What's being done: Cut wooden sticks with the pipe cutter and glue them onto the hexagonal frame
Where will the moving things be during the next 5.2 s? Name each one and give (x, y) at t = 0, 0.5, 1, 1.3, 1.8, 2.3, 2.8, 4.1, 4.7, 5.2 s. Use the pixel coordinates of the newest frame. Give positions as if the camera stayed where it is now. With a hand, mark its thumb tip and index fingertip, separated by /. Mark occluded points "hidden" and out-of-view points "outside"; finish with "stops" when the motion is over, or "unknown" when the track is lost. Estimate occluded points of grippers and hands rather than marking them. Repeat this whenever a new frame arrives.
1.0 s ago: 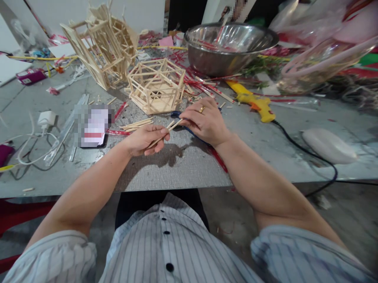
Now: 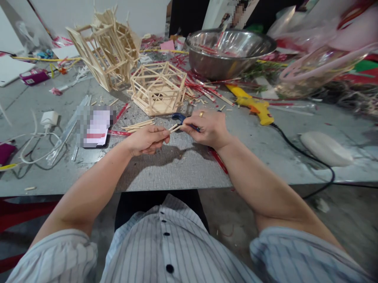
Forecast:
blue pipe cutter: (180, 118) (180, 118) (180, 118) (180, 118) (180, 118) (180, 118) (180, 118) (190, 120) (208, 87) (204, 88)
bunch of short wooden sticks: (170, 130) (170, 142) (163, 131) (167, 130) (172, 130) (172, 130) (174, 128) (160, 120) (159, 120) (164, 128)
left hand: (171, 132)/(166, 143) (170, 143)/(162, 153) (172, 129)/(167, 133) (174, 133)/(172, 131) (175, 138)/(170, 140) (175, 136)/(168, 142) (177, 138)/(179, 139) (165, 122)/(164, 125) (167, 123)/(165, 126) (169, 132)/(167, 135)
right hand: (178, 127)/(181, 129) (177, 144)/(180, 145) (176, 121)/(177, 122) (174, 124)/(174, 123) (171, 129)/(171, 134) (169, 131)/(169, 132) (169, 130)/(174, 132) (192, 130)/(201, 131) (211, 108)/(209, 114) (198, 113)/(196, 112)

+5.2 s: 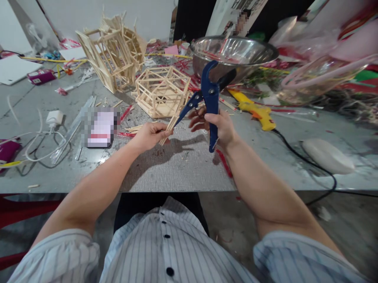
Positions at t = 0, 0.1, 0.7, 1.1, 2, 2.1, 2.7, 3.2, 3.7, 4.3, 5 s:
blue pipe cutter: (209, 93) (204, 97) (196, 109) (187, 118) (186, 120) (186, 120) (188, 115) (184, 118) (184, 119) (184, 120) (195, 107)
bunch of short wooden sticks: (168, 130) (170, 133) (164, 120) (166, 119) (165, 120) (165, 120) (165, 119) (164, 119) (163, 119) (162, 121) (161, 123)
left hand: (173, 134)/(170, 137) (174, 137)/(171, 141) (162, 125)/(162, 128) (163, 125)/(161, 130) (162, 125)/(160, 131) (162, 125)/(160, 131) (162, 125)/(162, 130) (161, 123)/(162, 123) (161, 123)/(161, 125) (161, 125)/(161, 127) (162, 126)/(161, 130)
right hand: (203, 116)/(200, 115) (199, 120)/(195, 114) (195, 125)/(193, 105) (192, 132)/(185, 109) (193, 133)/(185, 114) (193, 133)/(185, 115) (193, 131)/(186, 121) (190, 133)/(186, 114) (191, 133)/(186, 116) (193, 133)/(188, 123) (196, 123)/(195, 106)

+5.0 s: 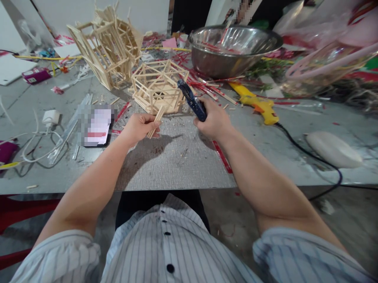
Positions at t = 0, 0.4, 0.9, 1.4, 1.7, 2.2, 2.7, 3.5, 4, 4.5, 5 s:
blue pipe cutter: (194, 102) (198, 98) (227, 84) (220, 92) (214, 104) (207, 109) (205, 113) stops
bunch of short wooden sticks: (157, 120) (146, 121) (146, 123) stops
short wooden measuring stick: hidden hidden hidden hidden (148, 116) (158, 119) (155, 117) (153, 118) (122, 107) (117, 104) (125, 105)
pair of long wooden chopsticks: hidden hidden hidden hidden hidden hidden hidden (230, 37) (169, 107) (158, 128) (160, 124)
red and clear chopstick wrapper: hidden hidden hidden hidden hidden hidden hidden (221, 35) (167, 107) (155, 125) (160, 124)
left hand: (159, 123)/(159, 127) (139, 121)/(139, 122) (139, 123)/(139, 126) (139, 118)/(139, 123) (148, 118)/(148, 123) (155, 123)/(153, 130) (155, 123)/(153, 124) (155, 118)/(153, 126) (127, 96)/(140, 106) (125, 92)/(141, 110) (136, 94)/(149, 112)
right hand: (195, 119)/(193, 101) (198, 116)/(201, 96) (221, 103)/(226, 97) (211, 105)/(226, 98) (203, 112)/(224, 106) (198, 111)/(216, 103) (187, 101)/(194, 98) (286, 36)/(269, 49) (200, 101)/(201, 108) (175, 145)/(179, 147) (175, 140)/(181, 142)

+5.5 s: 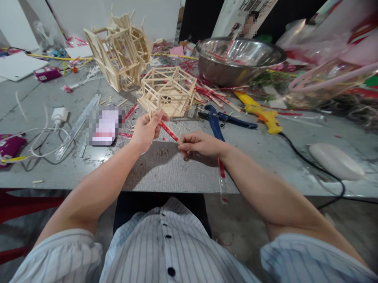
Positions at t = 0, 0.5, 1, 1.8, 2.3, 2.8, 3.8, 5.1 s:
short wooden measuring stick: (149, 112) (175, 131) (179, 141) (177, 171) (165, 116) hidden hidden hidden
pair of long wooden chopsticks: (168, 131) (174, 141) (178, 144) (235, 107) (205, 130) (182, 136) (203, 121) (207, 112)
red and clear chopstick wrapper: (169, 131) (172, 152) (167, 157) (166, 173) (179, 188) stops
left hand: (161, 105)/(166, 122) (190, 139)/(177, 153) (192, 152)/(174, 160) (176, 187)/(163, 184) (169, 119)/(171, 131) (181, 140)/(181, 149) (181, 143)/(182, 150) (182, 142)/(183, 145)
right hand: (177, 149)/(183, 151) (193, 134)/(183, 138) (197, 119)/(195, 124) (266, 100)/(263, 100) (223, 99)/(220, 106) (204, 111)/(201, 115) (192, 128)/(189, 127) (185, 136)/(185, 133)

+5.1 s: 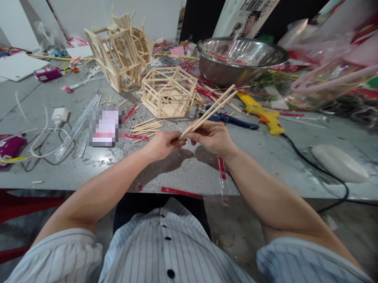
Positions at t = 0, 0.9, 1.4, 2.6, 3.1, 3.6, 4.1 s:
pair of long wooden chopsticks: (208, 112) (207, 115) (204, 114) (192, 106) (159, 93) (187, 105) (197, 110)
left hand: (183, 143)/(183, 146) (181, 145)/(182, 148) (184, 146)/(184, 147) (180, 140)/(179, 143) (170, 127)/(169, 126) (175, 136)/(171, 139) (180, 140)/(175, 145)
right hand: (185, 137)/(185, 134) (182, 138)/(181, 139) (181, 138)/(179, 139) (188, 127)/(187, 127) (203, 134)/(217, 128) (187, 126)/(185, 123) (181, 135)/(178, 134)

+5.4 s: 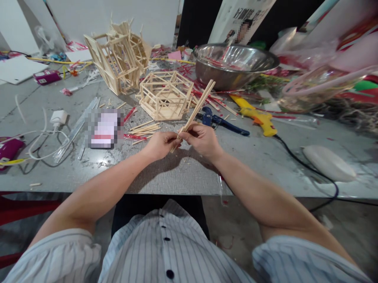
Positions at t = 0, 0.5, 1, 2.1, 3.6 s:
blue pipe cutter: (213, 120) (208, 122) (221, 110) (223, 80) (222, 113)
pair of long wooden chopsticks: (196, 109) (163, 95) (165, 96) (164, 92) (186, 115)
left hand: (179, 141)/(178, 147) (167, 124)/(165, 128) (170, 124)/(168, 129) (171, 125)/(169, 128) (181, 142)/(179, 146)
right hand: (178, 132)/(181, 138) (197, 137)/(210, 130) (218, 115)/(221, 107) (220, 116)/(215, 114) (189, 130)/(192, 127)

